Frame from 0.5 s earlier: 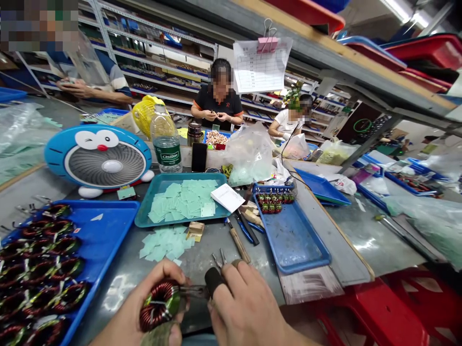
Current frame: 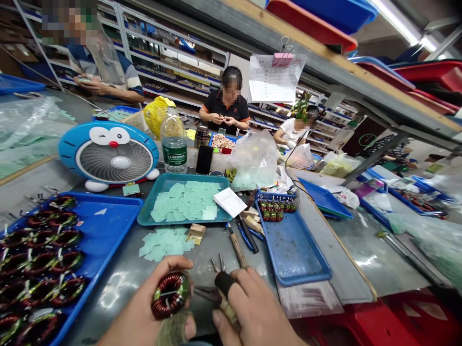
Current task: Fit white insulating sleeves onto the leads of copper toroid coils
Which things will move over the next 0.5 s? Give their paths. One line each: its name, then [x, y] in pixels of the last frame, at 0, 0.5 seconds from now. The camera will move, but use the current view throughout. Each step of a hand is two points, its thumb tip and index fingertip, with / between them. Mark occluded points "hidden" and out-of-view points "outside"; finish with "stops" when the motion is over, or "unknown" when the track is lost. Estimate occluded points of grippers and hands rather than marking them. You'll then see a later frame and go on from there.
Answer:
pliers with cream tape-wrapped handles: [225, 303] [223, 326]
right hand: [220, 312]/[220, 307] outside/[217, 321]

